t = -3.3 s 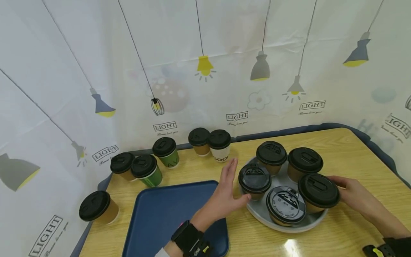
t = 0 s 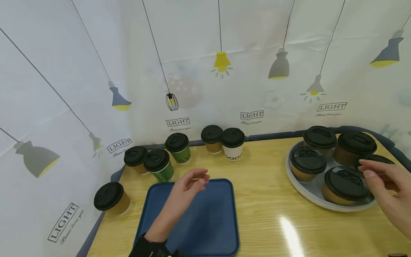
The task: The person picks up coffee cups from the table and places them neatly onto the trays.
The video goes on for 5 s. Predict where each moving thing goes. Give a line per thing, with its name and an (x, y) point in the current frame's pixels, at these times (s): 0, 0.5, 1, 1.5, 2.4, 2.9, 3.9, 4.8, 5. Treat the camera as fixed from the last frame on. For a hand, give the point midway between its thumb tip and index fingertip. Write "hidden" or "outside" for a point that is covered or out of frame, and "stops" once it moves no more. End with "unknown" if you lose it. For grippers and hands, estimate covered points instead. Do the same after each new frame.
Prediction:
blue rectangular tray: (189, 216) (189, 216) (189, 218) (204, 215) (235, 206) stops
left hand: (208, 173) (169, 185) (153, 197) (159, 200) (187, 192) (187, 192) (125, 181) (114, 187) (113, 189)
right hand: (356, 162) (254, 187) (233, 203) (248, 201) (276, 195) stops

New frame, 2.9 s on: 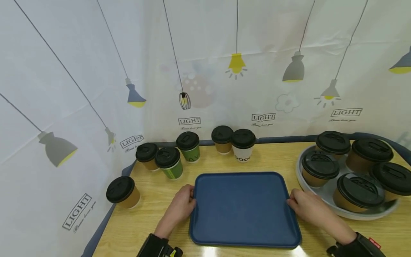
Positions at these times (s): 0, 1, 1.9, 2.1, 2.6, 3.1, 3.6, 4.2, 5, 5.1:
brown coffee cup with black lid: (123, 193) (123, 193) (126, 191) (125, 190) (124, 190) (152, 175) (229, 173) (264, 173) (271, 176) (271, 176)
left hand: (196, 191) (137, 176) (125, 182) (124, 183) (128, 185) (161, 170) (232, 168) (264, 168) (270, 171) (271, 171)

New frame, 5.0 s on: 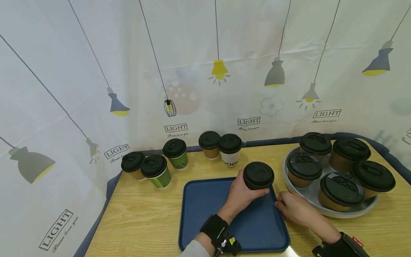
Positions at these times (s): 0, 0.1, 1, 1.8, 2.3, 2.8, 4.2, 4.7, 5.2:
green coffee cup with black lid: (156, 171) (156, 171) (156, 171) (156, 171) (156, 170) (156, 171) (228, 179) (230, 179) (231, 181)
left hand: (258, 174) (258, 174) (208, 170) (152, 173) (159, 169) (161, 167) (229, 176) (231, 175) (219, 178)

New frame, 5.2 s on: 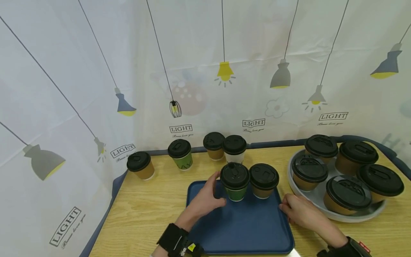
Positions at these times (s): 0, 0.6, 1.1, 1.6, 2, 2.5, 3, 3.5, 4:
white coffee cup with black lid: (234, 150) (234, 150) (234, 150) (236, 149) (236, 150) (228, 153) (208, 155) (198, 178) (204, 187)
left hand: (223, 179) (221, 158) (229, 154) (236, 151) (236, 151) (227, 153) (211, 156) (202, 174) (206, 183)

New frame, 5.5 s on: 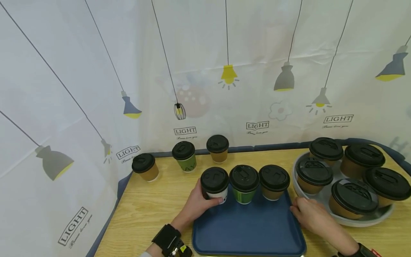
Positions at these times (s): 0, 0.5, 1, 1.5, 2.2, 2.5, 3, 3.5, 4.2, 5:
brown coffee cup with black lid: (218, 148) (218, 148) (218, 148) (218, 148) (218, 148) (217, 149) (210, 150) (202, 146) (201, 144) (242, 181)
left hand: (217, 183) (198, 171) (206, 156) (213, 150) (217, 148) (216, 149) (211, 149) (205, 146) (204, 145) (243, 179)

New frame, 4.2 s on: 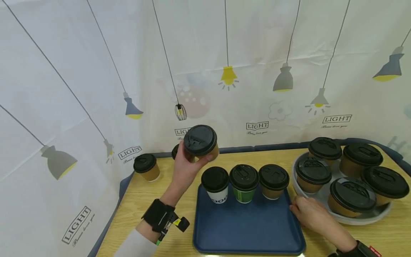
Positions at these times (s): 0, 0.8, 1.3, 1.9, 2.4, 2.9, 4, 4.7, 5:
brown coffee cup with black lid: (202, 143) (242, 180) (269, 209) (282, 220) stops
left hand: (204, 144) (243, 178) (266, 204) (277, 216) (277, 216) (253, 200) (198, 155) (184, 150) (182, 151)

